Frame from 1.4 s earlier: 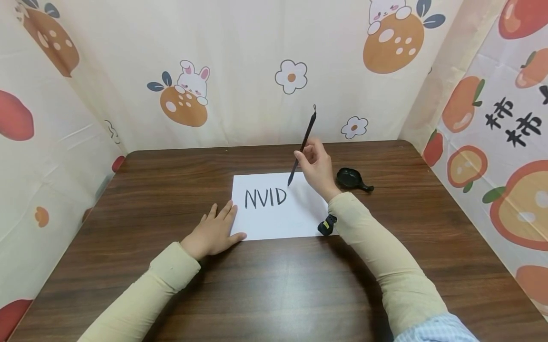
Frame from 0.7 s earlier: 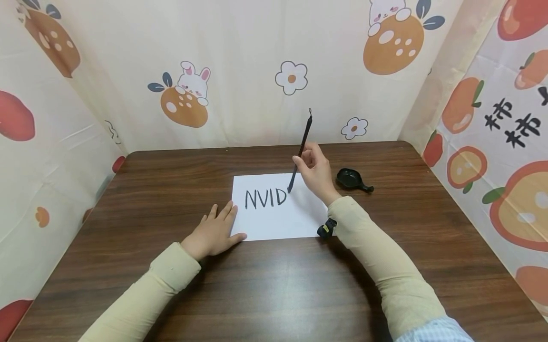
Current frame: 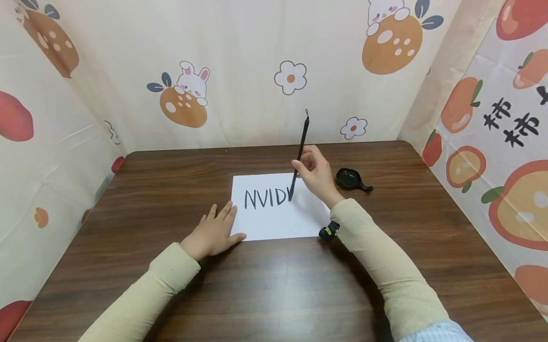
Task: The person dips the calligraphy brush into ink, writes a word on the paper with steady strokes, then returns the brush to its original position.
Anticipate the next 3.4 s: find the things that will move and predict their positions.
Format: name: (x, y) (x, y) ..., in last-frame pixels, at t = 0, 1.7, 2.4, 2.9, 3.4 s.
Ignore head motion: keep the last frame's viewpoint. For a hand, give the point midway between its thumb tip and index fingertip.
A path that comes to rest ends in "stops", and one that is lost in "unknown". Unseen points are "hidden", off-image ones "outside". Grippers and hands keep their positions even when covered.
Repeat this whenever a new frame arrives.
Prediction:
black calligraphy brush: (299, 158) (306, 146) (303, 149) (303, 152) (302, 155)
right hand: (295, 158) (302, 146) (301, 151) (300, 153) (300, 156)

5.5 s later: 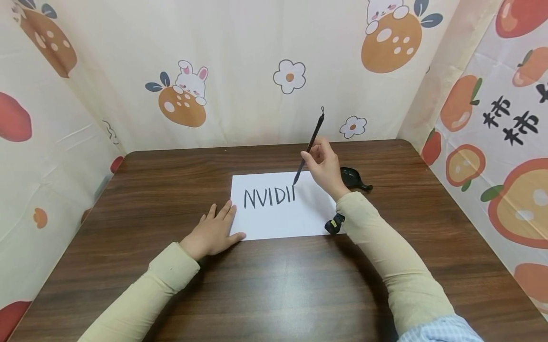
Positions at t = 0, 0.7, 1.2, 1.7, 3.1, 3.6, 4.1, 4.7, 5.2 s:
black calligraphy brush: (309, 149) (310, 153) (311, 157) (313, 160) (316, 152) (317, 154) (319, 153) (326, 142) (338, 134)
right hand: (305, 149) (307, 154) (309, 158) (310, 161) (313, 153) (314, 153) (316, 153) (323, 142) (336, 132)

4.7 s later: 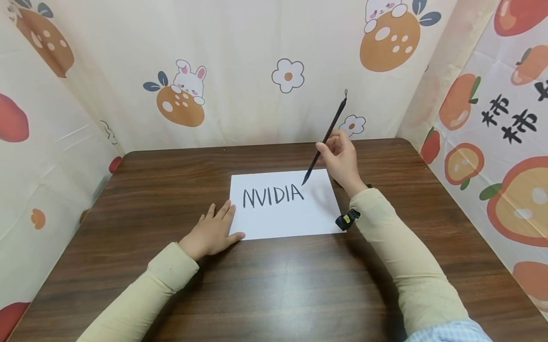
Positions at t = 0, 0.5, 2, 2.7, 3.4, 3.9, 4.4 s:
black calligraphy brush: (325, 142) (336, 133) (369, 143) (368, 161) (368, 171) stops
right hand: (322, 141) (335, 131) (373, 138) (372, 153) (374, 164) stops

